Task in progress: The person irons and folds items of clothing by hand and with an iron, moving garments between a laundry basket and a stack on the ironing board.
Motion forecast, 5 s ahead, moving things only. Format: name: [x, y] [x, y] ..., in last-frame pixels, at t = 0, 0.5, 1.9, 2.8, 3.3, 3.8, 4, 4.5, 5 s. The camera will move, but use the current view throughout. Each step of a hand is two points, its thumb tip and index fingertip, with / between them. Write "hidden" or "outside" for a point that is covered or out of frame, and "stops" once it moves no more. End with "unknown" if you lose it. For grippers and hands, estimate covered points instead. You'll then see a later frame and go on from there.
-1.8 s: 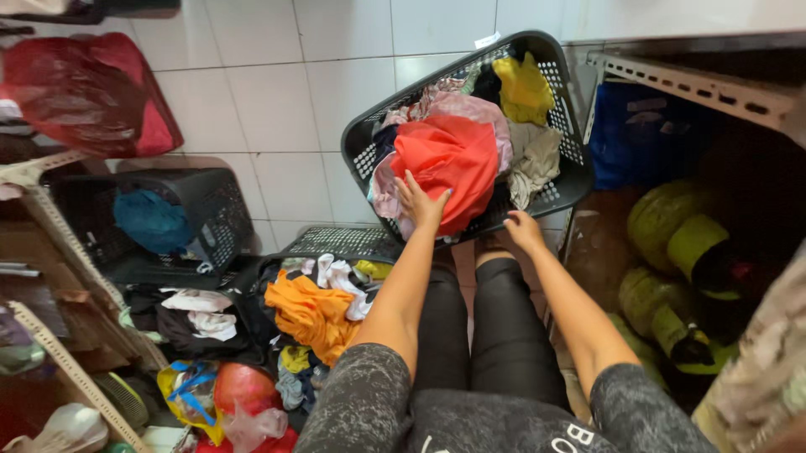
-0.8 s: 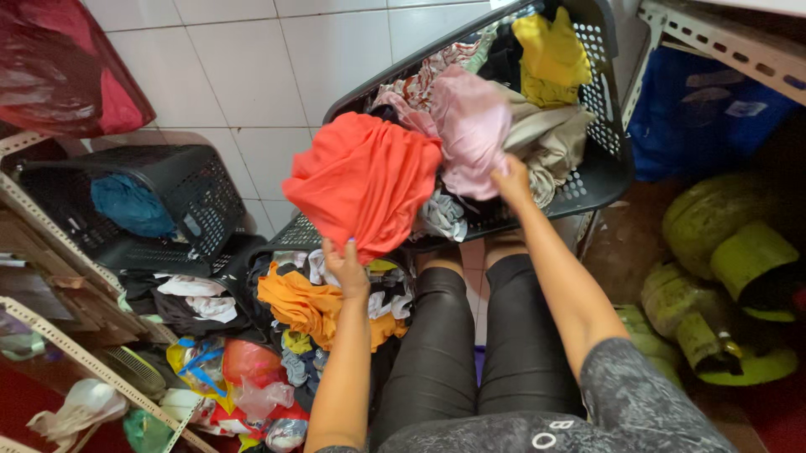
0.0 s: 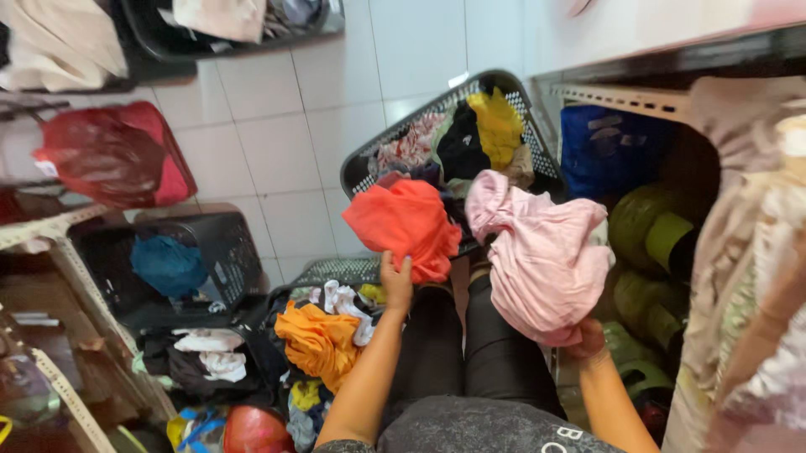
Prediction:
red-orange garment: [405, 226] [394, 166] [603, 312] stops
pink shorts: [544, 258] [480, 251] outside outside outside outside outside hidden outside
left hand: [406, 257]/[397, 251] [442, 195]/[448, 188] [721, 406]/[730, 406] [785, 370]/outside [731, 366]/outside outside outside outside outside
right hand: [560, 310]/[552, 288] [519, 270]/[511, 213] outside outside outside outside outside outside outside

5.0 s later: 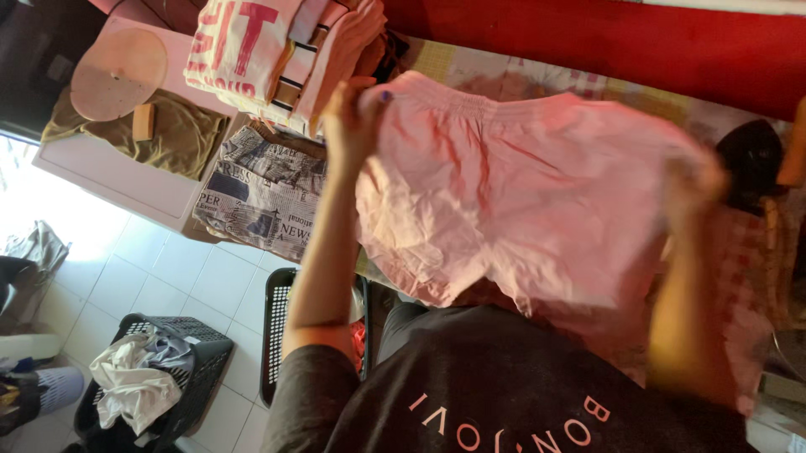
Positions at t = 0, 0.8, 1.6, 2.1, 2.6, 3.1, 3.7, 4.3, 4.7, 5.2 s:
pink shorts: [516, 195] [490, 212] [450, 249] [471, 248] [468, 224] [479, 242] [508, 165] [489, 253] [480, 141] [479, 177]
left hand: [383, 100]/[371, 88] [406, 232]/[387, 209] [431, 224]/[430, 220] [421, 211]/[421, 206] [388, 202]/[382, 185] [464, 218]/[450, 221] [392, 115]/[399, 98] [392, 298]/[392, 298] [376, 157]/[379, 133] [416, 283]/[405, 274]
right hand: [676, 159]/[676, 157] [548, 198]/[561, 186] [464, 287]/[460, 270] [497, 168]/[489, 163] [545, 216]/[547, 205] [489, 221]/[497, 182] [664, 68]/[628, 50] [575, 181]/[543, 168] [631, 159]/[596, 133] [486, 276]/[486, 266]

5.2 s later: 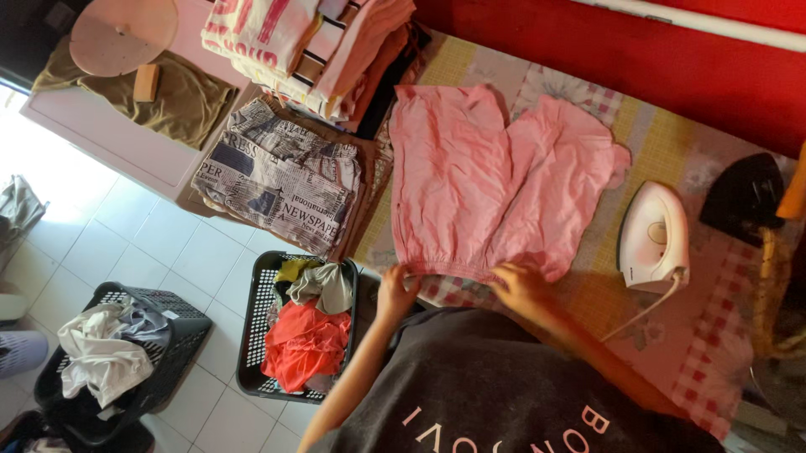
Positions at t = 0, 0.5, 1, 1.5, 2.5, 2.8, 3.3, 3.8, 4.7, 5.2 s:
pink shorts: [497, 182] [499, 178] [492, 196] [504, 196] [552, 83] [478, 187] [472, 204] [466, 216] [473, 228] [467, 225]
left hand: [418, 280]/[408, 269] [461, 264]/[455, 255] [462, 255]/[447, 209] [370, 189]/[379, 168] [392, 137]/[395, 118] [373, 235]/[366, 225] [434, 280]/[438, 285] [421, 275]/[429, 269] [374, 250]/[361, 239] [447, 262]/[438, 230]
right hand: [491, 282]/[492, 272] [459, 258]/[461, 245] [475, 230]/[462, 225] [670, 180]/[639, 160] [647, 187]/[632, 188] [462, 305]/[461, 290] [537, 212]/[544, 220] [540, 180]/[548, 194] [578, 258]/[612, 243] [455, 255]/[457, 227]

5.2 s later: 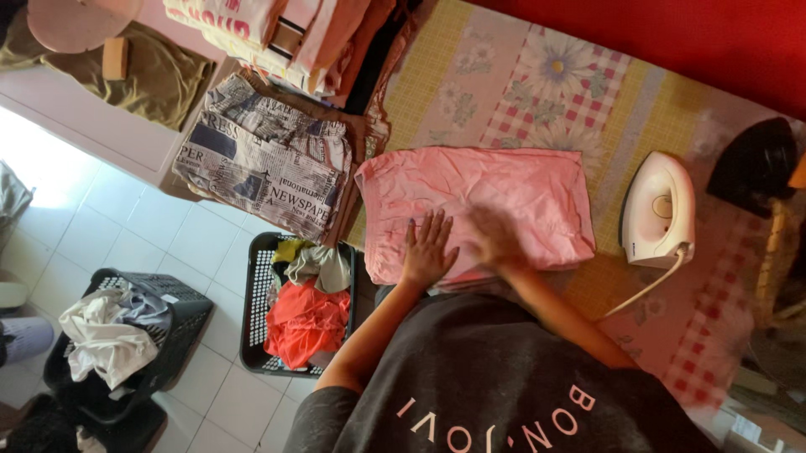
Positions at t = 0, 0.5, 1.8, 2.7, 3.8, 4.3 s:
left hand: [455, 250]/[446, 218] [447, 232]/[435, 205] [392, 171]/[381, 163] [397, 234]/[381, 213] [392, 260]/[375, 259] [368, 256]/[355, 257]
right hand: [464, 244]/[466, 214] [473, 217]/[478, 193] [601, 158]/[608, 147] [573, 211]/[584, 195] [577, 233]/[589, 219] [591, 237]/[596, 226]

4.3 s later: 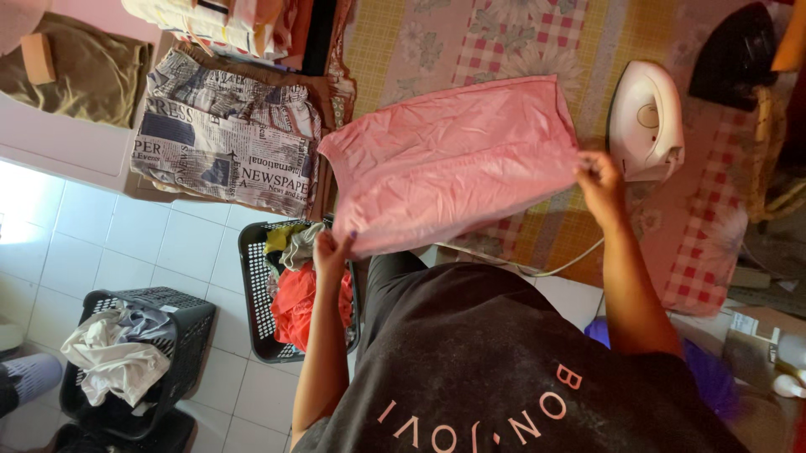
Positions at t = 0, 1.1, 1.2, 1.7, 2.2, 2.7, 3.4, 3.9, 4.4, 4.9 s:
pink shorts: [451, 164] [454, 167] [454, 164] [459, 170] [460, 167] [471, 142] [475, 108] [474, 154] stops
left hand: [351, 234]/[338, 238] [423, 209]/[406, 178] [423, 210]/[406, 179] [393, 150]/[394, 117] [394, 126]/[388, 111] [346, 89]/[350, 86] [384, 181]/[390, 162] [434, 192]/[423, 177] [434, 177]/[413, 147] [412, 139]/[388, 110]
right hand: [575, 171]/[578, 158] [525, 166]/[546, 140] [489, 187]/[503, 157] [537, 103]/[534, 84] [538, 92]/[540, 82] [577, 55]/[579, 50] [591, 163]/[589, 157] [505, 182]/[506, 161] [537, 135]/[558, 107] [522, 119]/[536, 87]

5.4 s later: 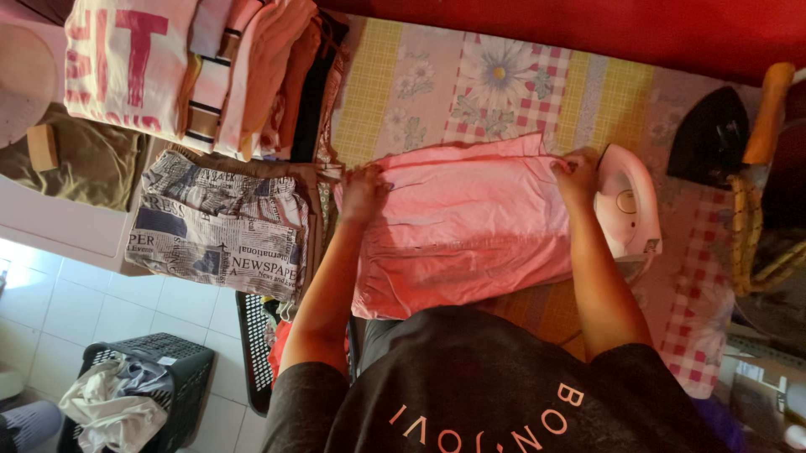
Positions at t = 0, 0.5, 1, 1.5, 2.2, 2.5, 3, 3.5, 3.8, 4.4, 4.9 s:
pink shorts: [463, 226] [463, 228] [461, 228] [459, 229] [469, 229] [468, 225] [464, 233] [455, 226] [458, 219] [448, 228] [446, 224]
left hand: [387, 185]/[381, 171] [362, 186]/[356, 171] [392, 237]/[367, 214] [374, 258]/[354, 247] [406, 268]/[401, 256] [441, 291]/[437, 269] [366, 303]/[360, 294] [376, 293]/[361, 280] [376, 277]/[366, 273] [340, 279]/[332, 289] [351, 292]/[342, 302]
right hand: [554, 161]/[565, 156] [557, 144]/[557, 137] [548, 186]/[565, 157] [449, 242]/[457, 215] [446, 244]/[451, 217] [449, 234]/[448, 221] [397, 247]/[404, 212] [538, 244]/[544, 232] [571, 225]/[586, 217] [565, 239]/[568, 236] [547, 247]/[549, 241]

